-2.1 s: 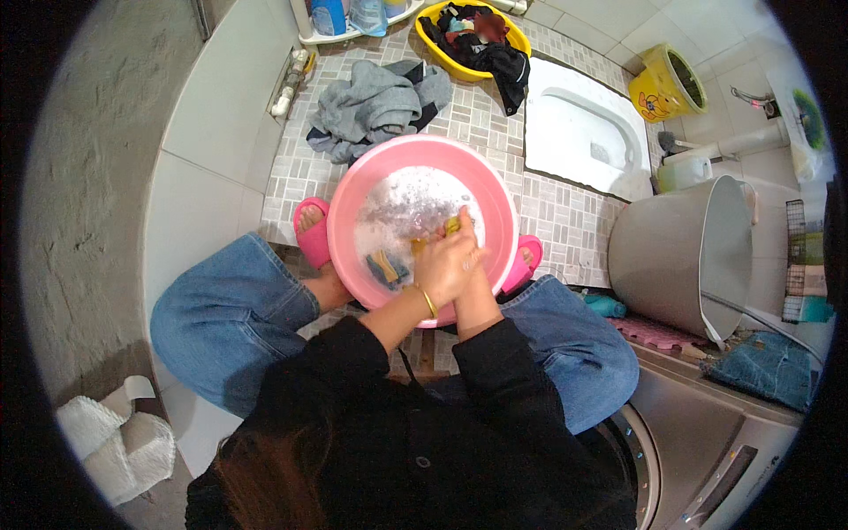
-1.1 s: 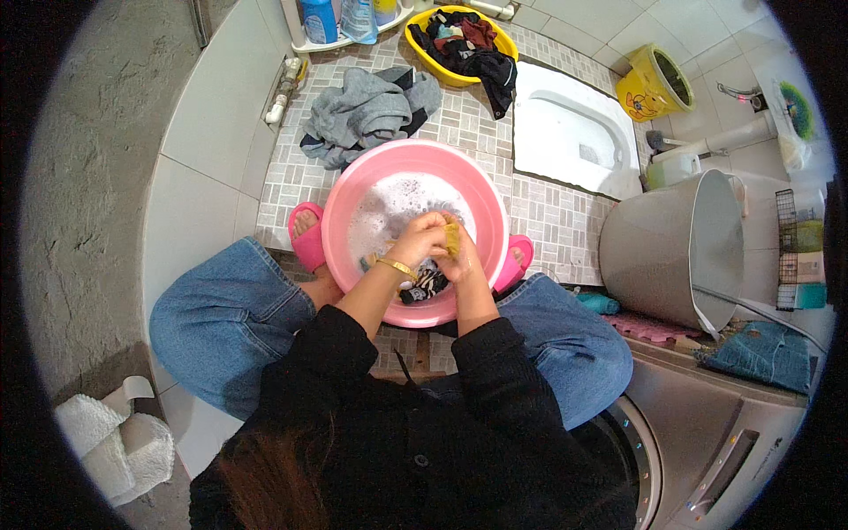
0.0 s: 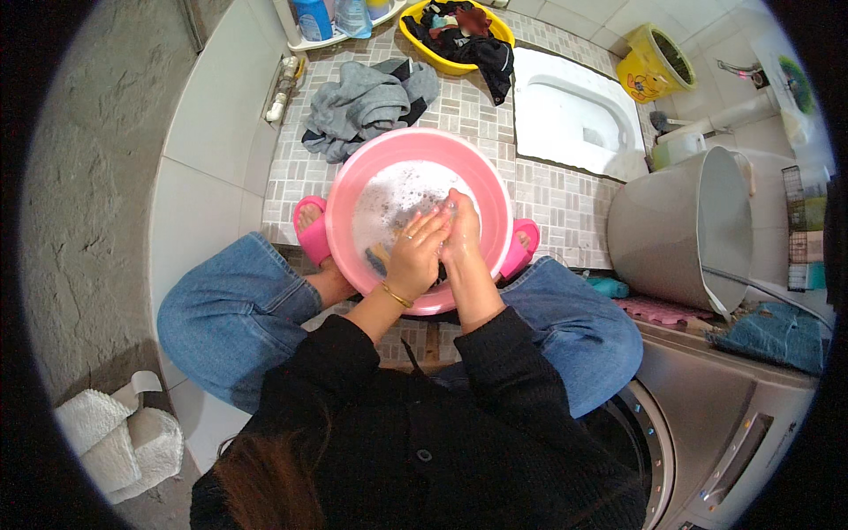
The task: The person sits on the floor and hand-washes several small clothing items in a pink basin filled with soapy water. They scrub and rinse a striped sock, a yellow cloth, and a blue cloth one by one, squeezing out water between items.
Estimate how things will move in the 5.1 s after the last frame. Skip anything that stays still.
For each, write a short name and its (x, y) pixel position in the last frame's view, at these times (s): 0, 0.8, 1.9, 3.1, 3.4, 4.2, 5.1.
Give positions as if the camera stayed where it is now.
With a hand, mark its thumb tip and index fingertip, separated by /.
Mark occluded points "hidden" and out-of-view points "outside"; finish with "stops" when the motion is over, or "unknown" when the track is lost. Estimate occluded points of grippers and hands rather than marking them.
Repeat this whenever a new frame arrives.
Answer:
mustard yellow sock: (453, 129) (464, 24) (464, 24) (464, 24) hidden hidden hidden
teal blue sock: (376, 260) (408, 253) (410, 237) (421, 188) (397, 200) (430, 190) (425, 185)
left hand: (436, 240)/(446, 227) (400, 250)/(394, 239) (410, 201)/(402, 211) (413, 185)/(422, 189) (389, 172)/(401, 168) (426, 191)/(433, 183) (394, 168)/(397, 170)
right hand: (454, 189)/(446, 196) (487, 141)/(470, 136) (421, 201)/(403, 208) (465, 177)/(460, 172) (494, 171)/(484, 170) (457, 184)/(443, 171) (484, 169)/(479, 168)

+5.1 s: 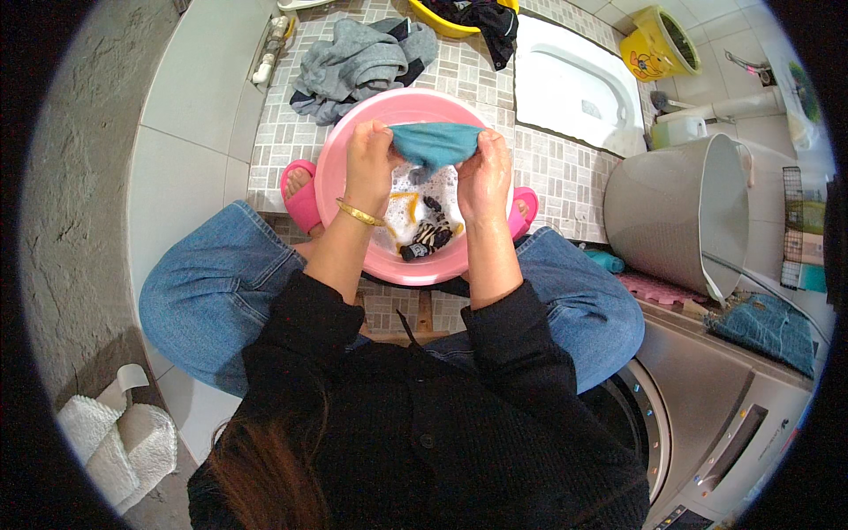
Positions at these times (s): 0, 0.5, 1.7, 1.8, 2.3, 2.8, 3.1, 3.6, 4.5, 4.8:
teal blue sock: (432, 146) (450, 162) (447, 165) (437, 179) (407, 162) (411, 161) (397, 157) (407, 171) (398, 181) (384, 183)
left hand: (389, 129)/(391, 131) (419, 137)/(424, 138) (437, 149)/(431, 159) (451, 169)/(441, 176) (415, 148)/(419, 150) (413, 145)/(419, 144) (384, 125)/(388, 115) (387, 140)/(374, 114) (366, 134)/(365, 140) (347, 137)/(349, 143)
right hand: (485, 132)/(479, 131) (486, 129)/(476, 127) (476, 129)/(476, 132) (475, 129)/(479, 132) (478, 136)/(468, 130) (463, 151)/(463, 139) (426, 172)/(419, 174) (444, 155)/(437, 160) (424, 187)/(420, 180) (419, 203)/(415, 188)

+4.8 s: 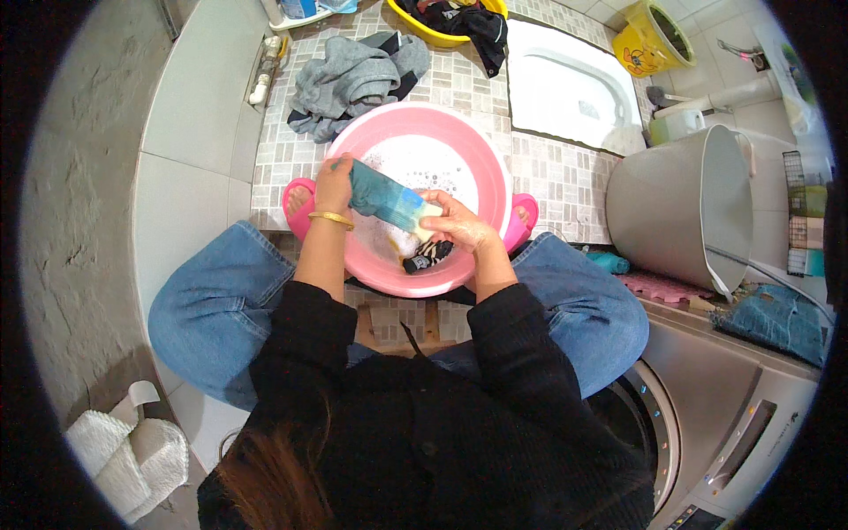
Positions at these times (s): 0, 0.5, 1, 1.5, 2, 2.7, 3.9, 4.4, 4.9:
teal blue sock: (388, 197) (414, 184) (421, 188) (428, 168) (426, 192) (436, 205) (421, 192) (427, 190) (457, 198)
left hand: (350, 153)/(353, 159) (381, 175)/(366, 161) (404, 187)/(385, 173) (436, 180)/(432, 159) (440, 185)/(430, 194) (439, 189)/(433, 194) (381, 161)/(389, 165) (409, 191)/(405, 181) (460, 202)/(451, 186)
right hand: (423, 216)/(419, 201) (454, 186)/(464, 176) (433, 189)/(453, 170) (429, 174)/(404, 177) (440, 176)/(415, 181) (435, 183)/(417, 185) (465, 179)/(457, 179) (428, 204)/(438, 198) (443, 180)/(424, 182)

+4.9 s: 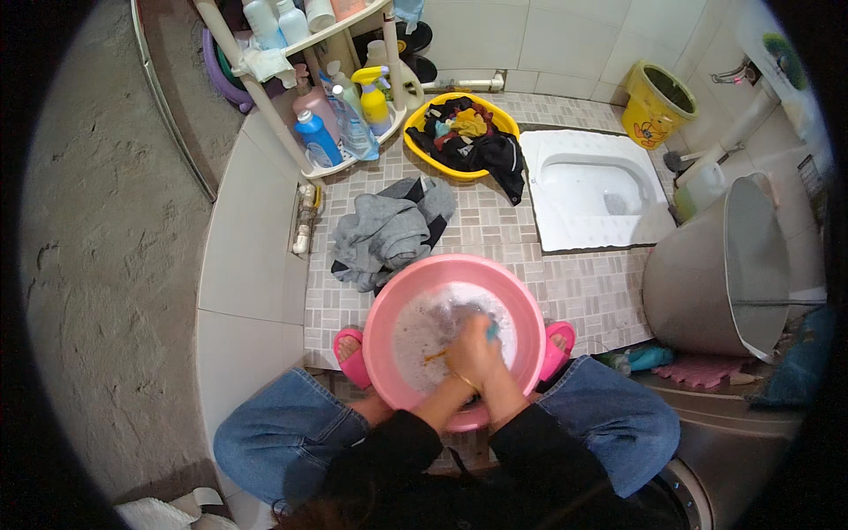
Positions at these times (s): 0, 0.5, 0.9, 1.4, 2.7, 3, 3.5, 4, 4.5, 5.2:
teal blue sock: (492, 331) (472, 343) (482, 339) (450, 363) (505, 340) (478, 322) (501, 324) (467, 311) (467, 320) (489, 336)
left hand: (493, 339)/(483, 325) (486, 336)/(477, 338) (501, 349)/(488, 353) (463, 321)/(457, 329) (503, 350)/(495, 341) (467, 321)/(461, 310) (501, 331)/(495, 338) (479, 321)/(476, 325) (429, 297)/(422, 302) (508, 350)/(504, 333)
right hand: (478, 315)/(461, 317) (472, 312)/(448, 316) (477, 316)/(463, 322) (462, 326)/(443, 330) (471, 320)/(461, 318) (466, 318)/(450, 316) (483, 302)/(459, 306) (475, 303)/(458, 304) (494, 300)/(479, 302) (486, 317)/(469, 317)

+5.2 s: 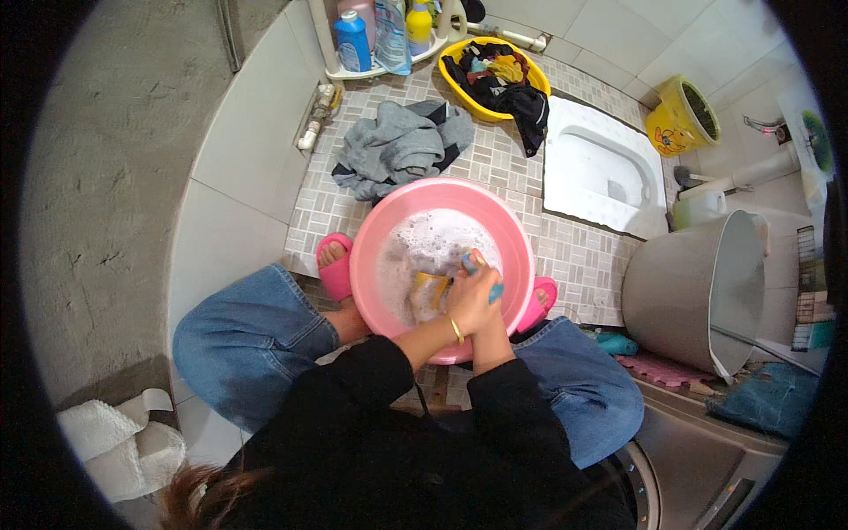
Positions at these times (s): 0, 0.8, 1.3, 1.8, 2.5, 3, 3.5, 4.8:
teal blue sock: (480, 274) (444, 285) (464, 254) (431, 265) (459, 260) (493, 293) (436, 285) (462, 262)
left hand: (497, 293)/(497, 274) (469, 247)/(464, 255) (472, 255)/(468, 259) (426, 214)/(419, 223) (431, 242)/(416, 224) (497, 300)/(491, 289) (464, 245)/(455, 249) (442, 241)/(452, 251)
right hand: (480, 255)/(463, 251) (465, 240)/(444, 243) (468, 242)/(451, 241) (451, 244)/(443, 242) (500, 264)/(508, 261) (479, 260)/(463, 260) (459, 243)/(446, 246) (481, 254)/(489, 235)

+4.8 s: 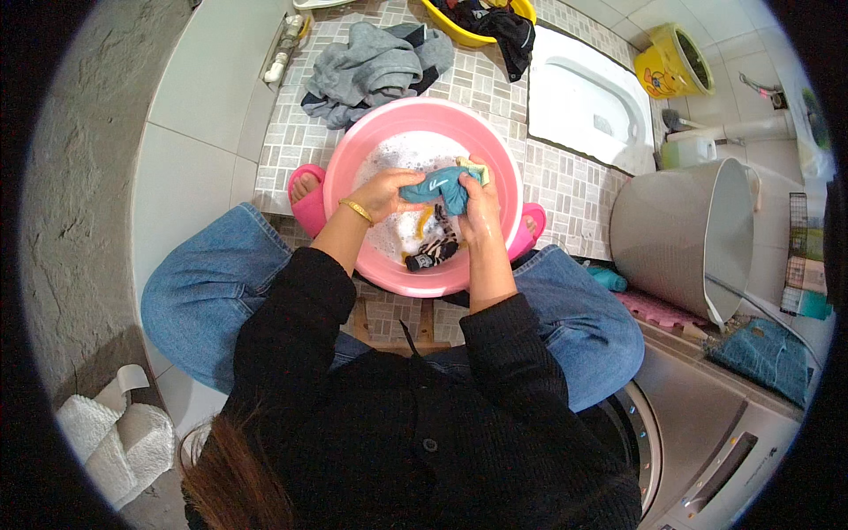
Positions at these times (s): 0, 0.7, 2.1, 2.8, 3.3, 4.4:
left hand: (419, 166)/(429, 176) (403, 171)/(406, 171) (475, 209)/(466, 210) (460, 195)/(443, 199) (458, 187)/(437, 199) (416, 182)/(420, 162)
right hand: (461, 178)/(469, 158) (469, 186)/(484, 178) (463, 180)/(441, 181) (456, 171)/(428, 167) (451, 169)/(427, 172) (458, 199)/(466, 195)

